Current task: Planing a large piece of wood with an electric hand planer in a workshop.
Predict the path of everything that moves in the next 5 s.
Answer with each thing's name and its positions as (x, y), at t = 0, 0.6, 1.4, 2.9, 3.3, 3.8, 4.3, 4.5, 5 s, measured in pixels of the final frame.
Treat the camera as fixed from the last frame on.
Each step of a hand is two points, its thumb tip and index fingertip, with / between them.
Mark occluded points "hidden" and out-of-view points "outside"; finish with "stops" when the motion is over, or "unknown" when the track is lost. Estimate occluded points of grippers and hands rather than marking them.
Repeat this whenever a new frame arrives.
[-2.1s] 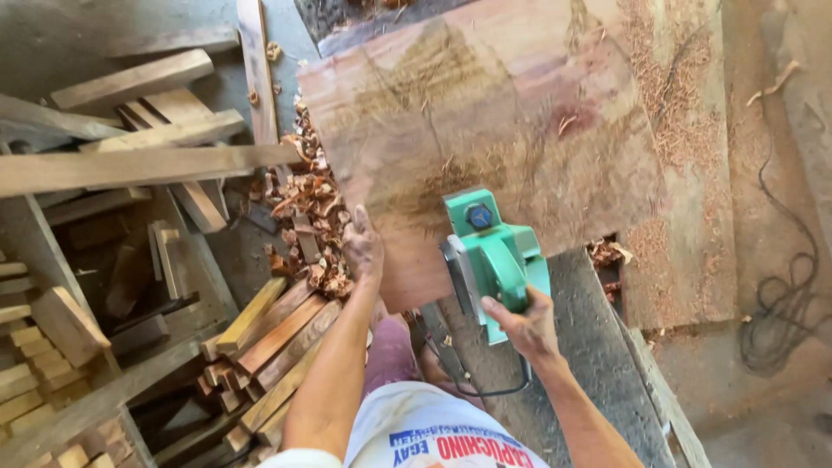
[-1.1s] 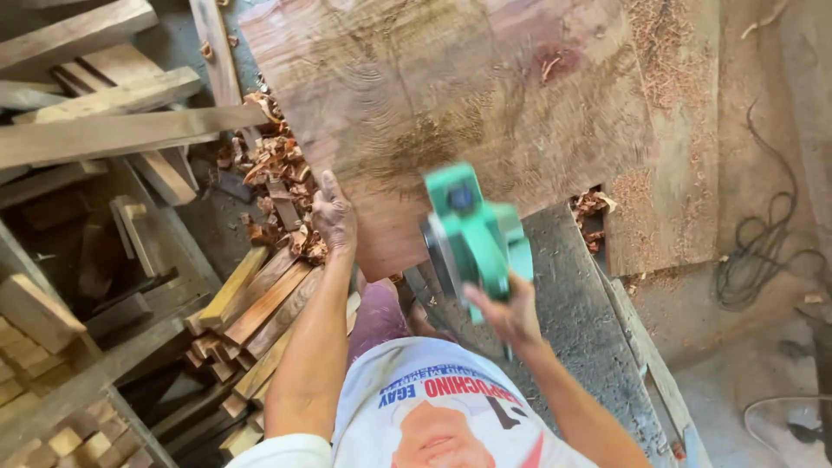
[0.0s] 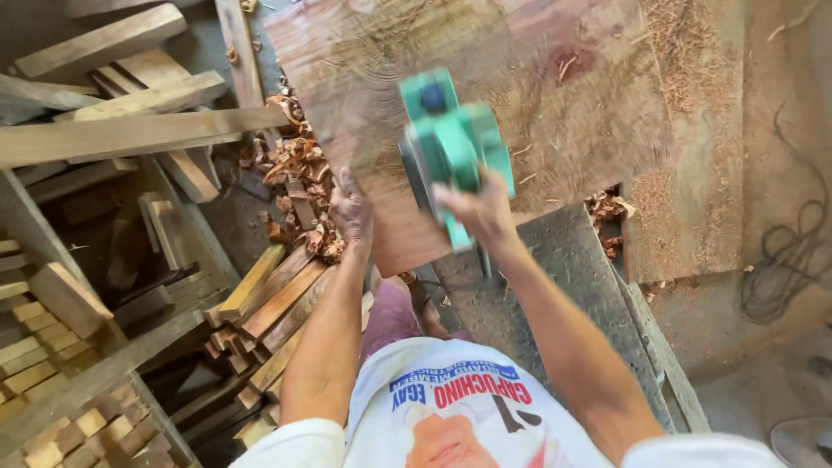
green electric hand planer: (452, 153) (464, 226) (513, 254) (468, 196) (444, 115) (467, 270) (412, 131) (418, 157) (438, 266)
left hand: (346, 172)/(353, 194) (359, 182)/(362, 195) (338, 167)/(353, 191) (342, 169)/(353, 194) (346, 172)/(353, 196) (344, 169)/(356, 190) (335, 172)/(356, 197) (331, 170)/(355, 195) (328, 173)/(335, 168)
right hand: (435, 190)/(445, 178) (449, 265)/(461, 262) (502, 304)/(513, 299) (452, 239)/(462, 225) (428, 148)/(440, 148) (453, 317)/(462, 303) (395, 166)/(407, 160) (402, 190)/(415, 185) (427, 313)/(440, 301)

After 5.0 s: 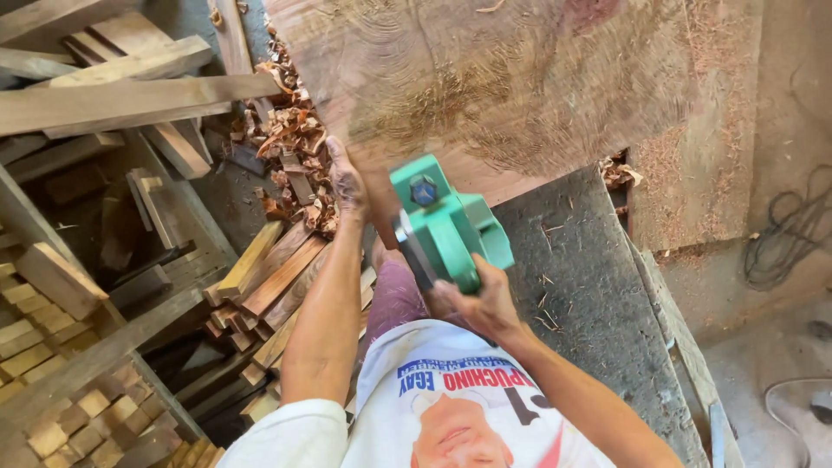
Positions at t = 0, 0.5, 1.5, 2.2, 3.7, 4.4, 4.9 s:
green electric hand planer: (449, 237) (401, 94) (490, 130) (542, 140) (549, 238) (525, 183) (521, 126)
left hand: (327, 141)/(335, 139) (323, 138)/(356, 137) (332, 172)/(321, 152) (339, 166)/(326, 159) (326, 147)/(322, 157) (322, 126)/(315, 150) (337, 152)/(343, 170)
right hand: (439, 286)/(451, 274) (386, 129)/(401, 114) (475, 174)/(486, 163) (528, 177)/(535, 170) (534, 279)/(543, 268) (507, 227)/(515, 208) (505, 161)/(512, 152)

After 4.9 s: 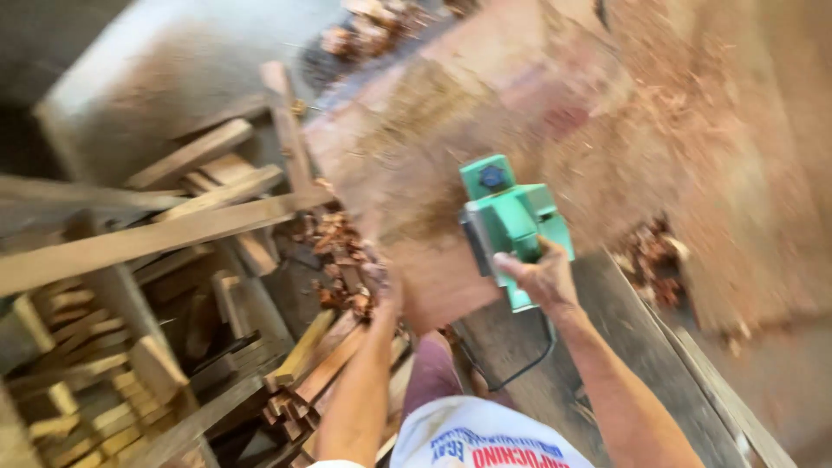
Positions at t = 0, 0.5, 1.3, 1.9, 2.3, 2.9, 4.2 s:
green electric hand planer: (511, 227) (562, 279) (566, 266) (502, 208) (491, 319) (451, 210) (475, 245)
left hand: (370, 250)/(377, 263) (374, 231)/(369, 230) (362, 237)/(373, 249) (351, 235)/(376, 247) (353, 241)/(365, 254) (354, 246)/(368, 261) (372, 231)/(393, 246)
right hand: (499, 258)/(507, 248) (553, 318)/(564, 313) (562, 304)/(577, 288) (499, 242)/(507, 239) (484, 367)/(490, 348) (441, 249)/(453, 237) (466, 284)/(482, 283)

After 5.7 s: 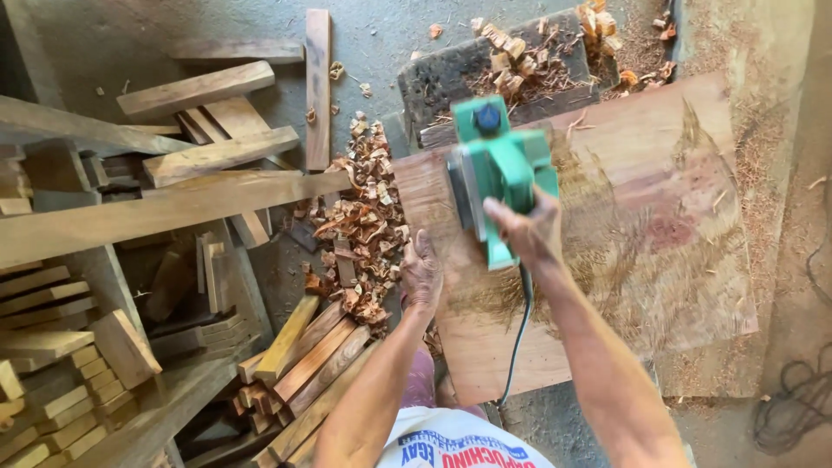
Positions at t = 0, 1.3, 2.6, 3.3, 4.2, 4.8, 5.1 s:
green electric hand planer: (501, 175) (531, 211) (541, 257) (559, 294) (557, 206) (535, 357) (533, 381)
left hand: (424, 234)/(427, 253) (421, 230)/(419, 246) (410, 225)/(415, 247) (409, 220)/(411, 236) (409, 229)/(412, 247) stops
right hand: (488, 202)/(498, 199) (512, 238)/(517, 233) (527, 287)/(535, 288) (540, 337)/(552, 323) (543, 229)/(547, 228) (523, 408)/(534, 392) (521, 433)/(530, 420)

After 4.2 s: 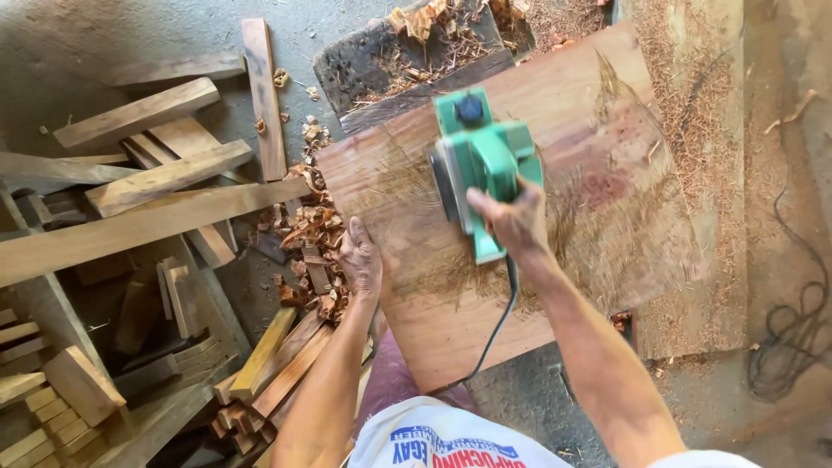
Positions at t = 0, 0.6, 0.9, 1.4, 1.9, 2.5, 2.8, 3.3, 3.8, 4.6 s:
green electric hand planer: (484, 166) (500, 327) (503, 352) (460, 252) (516, 401) (502, 333) (507, 380) (492, 358) (514, 393) (456, 268)
left hand: (357, 220)/(367, 239) (356, 209)/(368, 229) (359, 215)/(370, 235) (355, 206)/(369, 223) (377, 286)/(378, 290) (486, 296)/(463, 267) (495, 354)/(467, 345) (474, 325)/(448, 307) (388, 321)/(385, 322) (429, 356)/(434, 350)
right hand: (473, 192)/(480, 192) (494, 381)/(504, 363) (496, 407)/(505, 393) (450, 287)/(465, 283) (511, 449)/(518, 427) (484, 375)/(493, 361) (496, 438)/(501, 415) (482, 419)/(493, 401) (504, 449)/(511, 426) (444, 302)/(452, 293)

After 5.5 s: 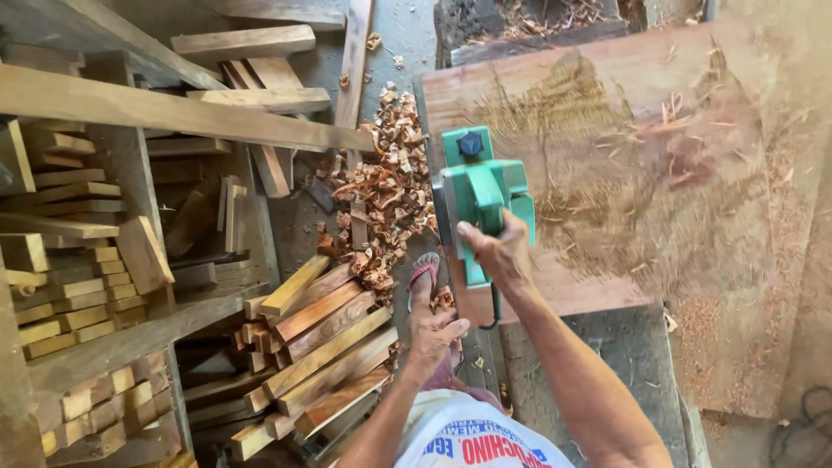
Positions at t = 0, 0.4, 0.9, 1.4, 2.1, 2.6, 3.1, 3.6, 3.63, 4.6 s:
green electric hand planer: (484, 199) (448, 86) (499, 297) (470, 223) (446, 77) (542, 299) (521, 139) (514, 50) (518, 66) (487, 128)
left hand: (462, 322)/(446, 290) (457, 320)/(451, 314) (406, 339)/(416, 342) (459, 343)/(453, 332) (466, 329)/(460, 330) (451, 246)/(456, 248) (447, 250)/(452, 267) (448, 252)/(453, 266) (448, 252)/(454, 266) (435, 250)/(434, 250)
right hand: (462, 227)/(473, 228) (434, 99)/(443, 101) (480, 337)/(489, 325) (452, 253)/(468, 252) (435, 102)/(448, 105) (526, 344)/(536, 343) (503, 162)/(513, 167) (504, 72)/(513, 77) (504, 87)/(514, 91) (470, 152)/(481, 153)

